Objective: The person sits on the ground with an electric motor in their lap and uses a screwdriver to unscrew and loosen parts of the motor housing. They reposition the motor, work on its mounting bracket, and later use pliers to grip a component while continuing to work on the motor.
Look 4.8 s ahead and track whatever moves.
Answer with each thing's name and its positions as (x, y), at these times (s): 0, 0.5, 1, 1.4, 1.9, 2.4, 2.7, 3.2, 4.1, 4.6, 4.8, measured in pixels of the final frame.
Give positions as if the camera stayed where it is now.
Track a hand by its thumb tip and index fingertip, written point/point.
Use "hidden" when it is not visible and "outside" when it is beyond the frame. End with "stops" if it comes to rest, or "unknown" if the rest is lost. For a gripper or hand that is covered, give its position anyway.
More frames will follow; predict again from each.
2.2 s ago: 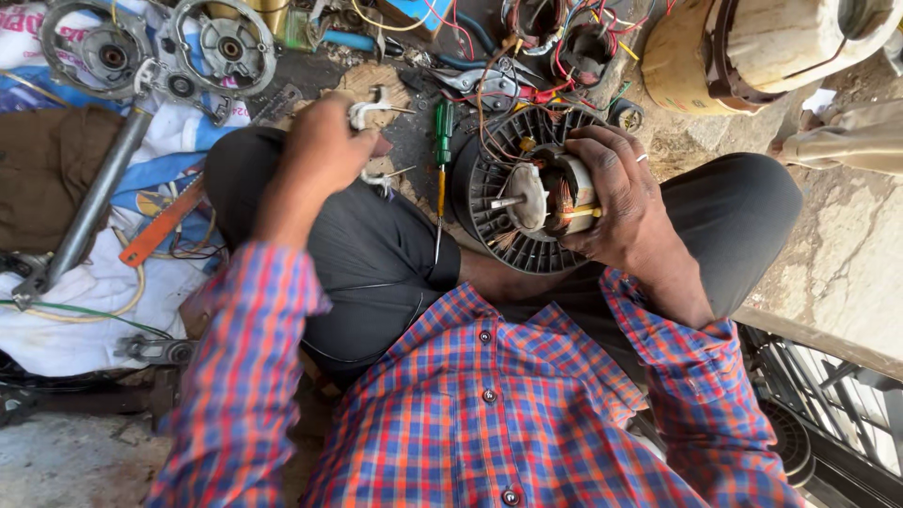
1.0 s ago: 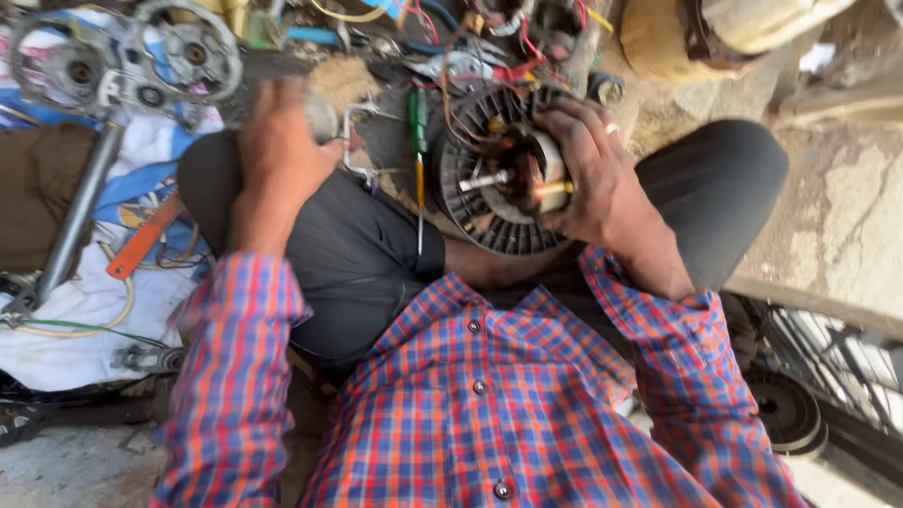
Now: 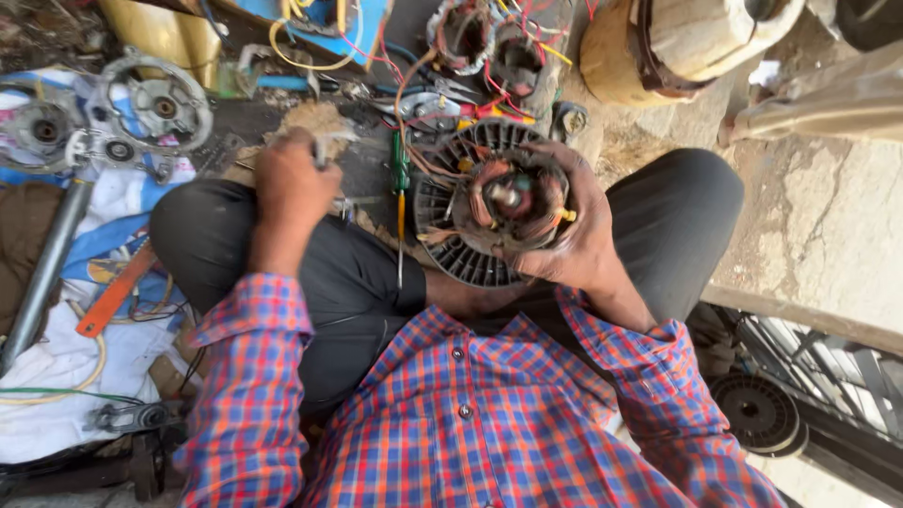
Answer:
electric motor with copper windings: (518, 199) (523, 205) (506, 218) (499, 221) (496, 220) (497, 219) (497, 220) (505, 219) (509, 211) stops
silver U-shaped mounting bracket: (329, 164) (322, 214) (508, 211) (502, 216) (470, 214) (475, 212) (481, 211) (501, 195) (502, 185) (505, 172) (508, 178)
left hand: (336, 161)/(318, 148) (335, 201)/(299, 192) (500, 200)/(466, 182) (490, 204)/(458, 184) (471, 199)/(434, 180) (472, 190)/(434, 180) (479, 198)/(446, 180) (497, 179)/(464, 163) (491, 167)/(463, 157) (493, 155)/(462, 144) (498, 159)/(465, 150)
right hand: (507, 256)/(541, 146) (509, 266)/(547, 157) (481, 266)/(521, 166) (479, 269)/(522, 171) (474, 267)/(517, 169) (473, 265)/(518, 169) (474, 266)/(515, 170) (474, 266)/(518, 167) (477, 257)/(524, 163) stops

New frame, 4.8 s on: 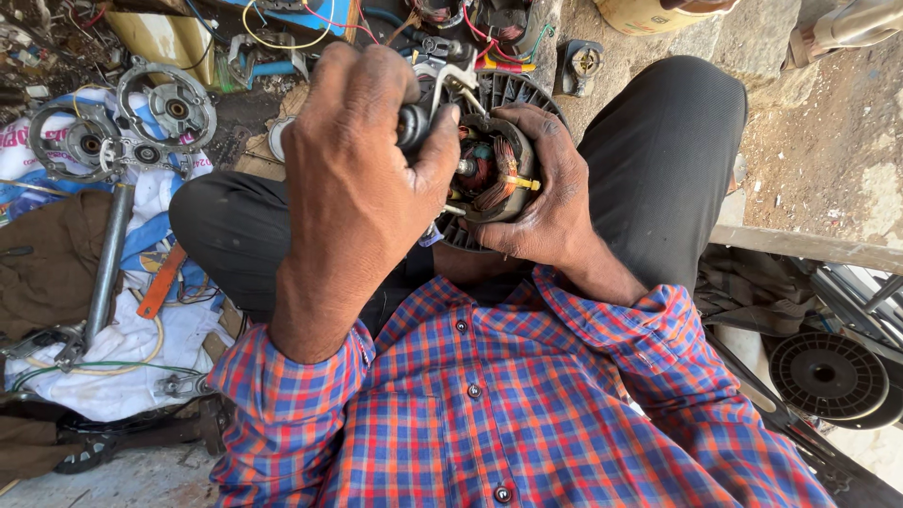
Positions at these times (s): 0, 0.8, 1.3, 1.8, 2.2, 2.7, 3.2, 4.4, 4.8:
electric motor with copper windings: (494, 169) (496, 166) (501, 155) (498, 160) (489, 169) (480, 182) (470, 181) (491, 174) (483, 189)
silver U-shaped mounting bracket: (420, 127) (434, 126) (434, 119) (438, 111) (425, 145) (398, 168) (404, 170) (432, 171) (428, 193)
left hand: (450, 112)/(404, 106) (465, 115)/(429, 83) (459, 123)/(421, 105) (468, 113)/(424, 101) (449, 143)/(421, 102) (383, 189)/(377, 135) (382, 164)/(383, 138) (441, 225)/(421, 150) (426, 277)/(379, 136)
right hand: (470, 222)/(504, 113) (463, 230)/(503, 112) (469, 222)/(514, 107) (463, 228)/(510, 111) (459, 232)/(511, 110) (448, 243)/(495, 122) (439, 219)/(500, 123) (473, 233)/(492, 119) (477, 252)/(473, 129)

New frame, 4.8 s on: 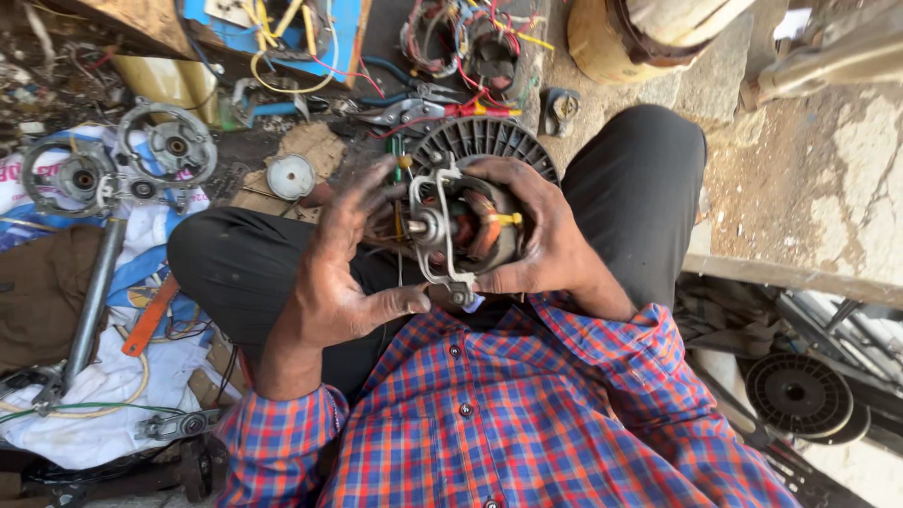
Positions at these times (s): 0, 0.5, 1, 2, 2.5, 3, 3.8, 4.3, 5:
electric motor with copper windings: (481, 224) (493, 206) (512, 181) (493, 196) (486, 204) (489, 207) (511, 195) stops
silver U-shaped mounting bracket: (432, 229) (457, 197) (511, 162) (455, 196) (440, 206) (443, 208) (472, 197) (466, 197) (464, 196)
green and yellow screwdriver: (398, 172) (398, 172) (398, 172) (398, 174) (327, 244) (223, 350) (314, 278) (306, 281) (319, 274)
left hand: (431, 308)/(389, 177) (399, 282)/(339, 182) (398, 227)/(397, 210) (407, 189)/(390, 175) (330, 231)/(321, 210) (162, 397)/(141, 385) (251, 304)/(226, 284) (251, 301)/(228, 274) (269, 309)/(261, 275)
right hand: (476, 283)/(472, 170) (482, 262)/(478, 155) (521, 236)/(517, 133) (487, 251)/(494, 148) (475, 260)/(487, 152) (490, 254)/(495, 184) (511, 244)/(514, 171) (502, 249)/(506, 172) (506, 246)/(502, 171)

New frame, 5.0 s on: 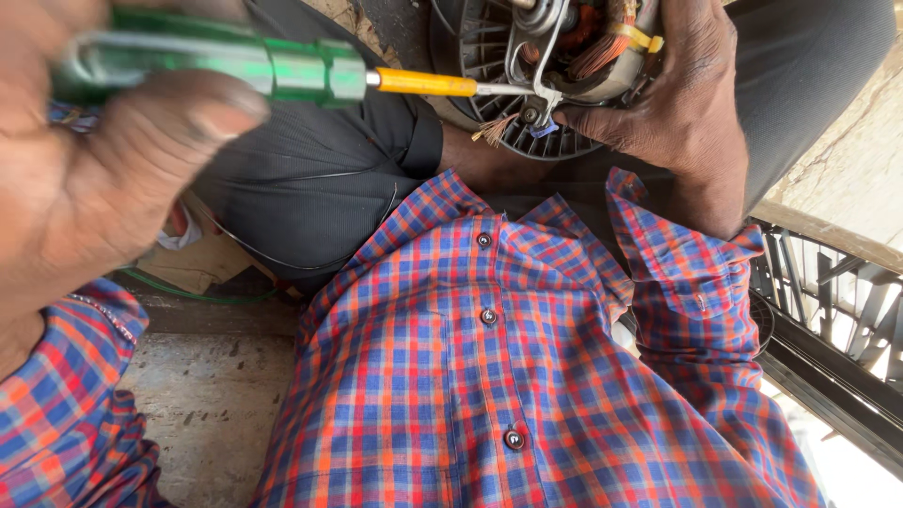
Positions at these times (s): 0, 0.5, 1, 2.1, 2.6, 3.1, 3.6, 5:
electric motor with copper windings: (602, 51) (603, 40) (608, 36) (615, 28) (609, 29) (606, 30) (604, 32) (582, 42)
silver U-shaped mounting bracket: (543, 25) (547, 15) (563, 20) (570, 16) (560, 17) (554, 20) (551, 18) (523, 36)
green and yellow screwdriver: (372, 79) (364, 72) (378, 63) (380, 55) (387, 67) (382, 61) (372, 62) (216, 31)
left hand: (253, 121)/(241, 57) (263, 109)/(234, 20) (321, 127)/(275, 30) (257, 97)/(241, 34) (279, 111)/(242, 31) (311, 119)/(267, 30) (290, 108)/outside (124, 67)/(53, 11)

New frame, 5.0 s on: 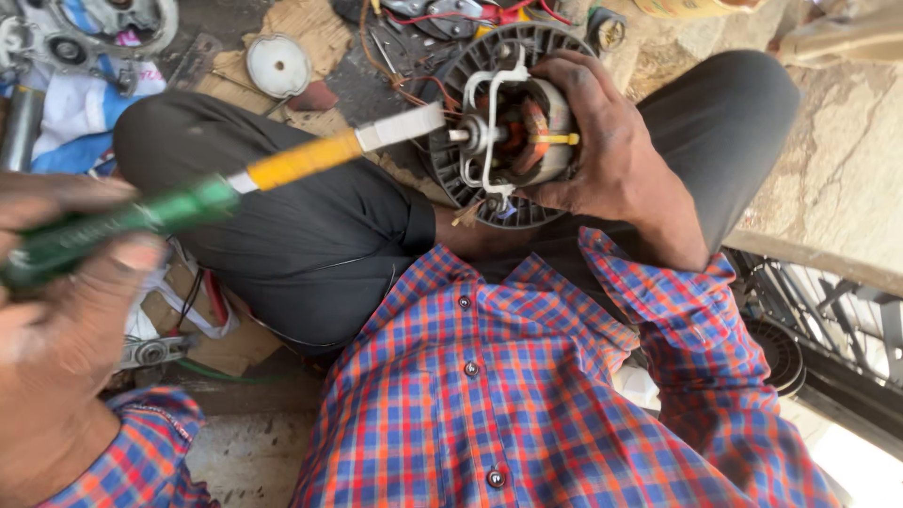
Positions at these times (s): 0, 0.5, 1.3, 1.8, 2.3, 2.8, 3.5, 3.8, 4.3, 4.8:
green and yellow screwdriver: (241, 183) (311, 117) (305, 98) (302, 91) (310, 88) (351, 56) (337, 77) (340, 82) (330, 76) (327, 75)
left hand: (180, 218)/(135, 190) (222, 155)/(193, 137) (195, 107)/(182, 99) (189, 99)/(180, 97) (213, 93)/(202, 93) (257, 62)/(233, 33) (219, 92)/(185, 9) (232, 99)/(200, 11) (236, 92)/(205, 17) (232, 89)/(211, 16)

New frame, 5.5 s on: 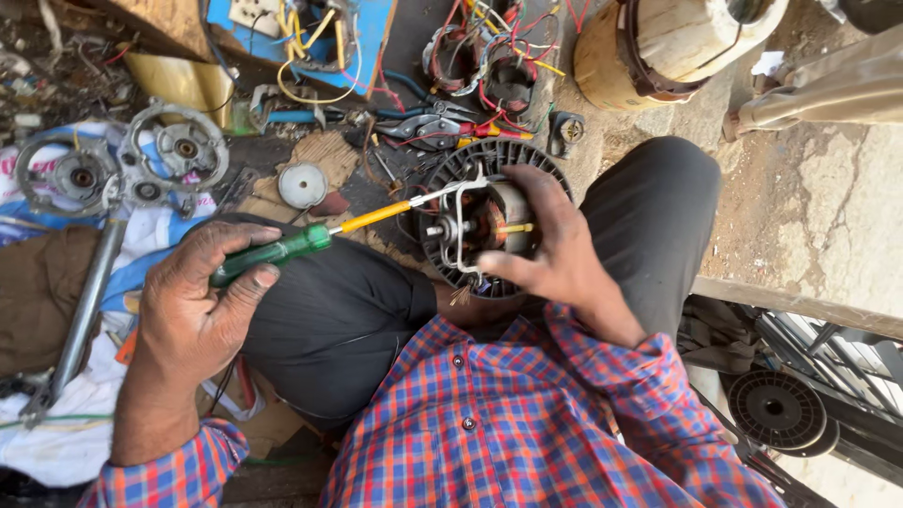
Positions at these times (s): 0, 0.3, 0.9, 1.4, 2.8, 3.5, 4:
electric motor with copper windings: (498, 224) (502, 232) (493, 253) (496, 258) (495, 249) (493, 238) (497, 229)
silver U-shaped mounting bracket: (454, 229) (445, 250) (439, 270) (440, 273) (444, 272) (446, 262) (449, 252)
green and yellow screwdriver: (334, 231) (313, 253) (310, 309) (315, 302) (320, 297) (327, 278) (323, 253)
left hand: (272, 267)/(263, 236) (245, 282)/(222, 246) (248, 337)/(229, 315) (249, 327)/(252, 294) (260, 320)/(247, 298) (271, 308)/(232, 283) (268, 283)/(245, 251)
right hand: (486, 265)/(512, 171) (479, 253)/(514, 187) (467, 286)/(523, 210) (472, 285)/(518, 214) (474, 282)/(519, 202) (479, 261)/(514, 179) (484, 246)/(512, 168)

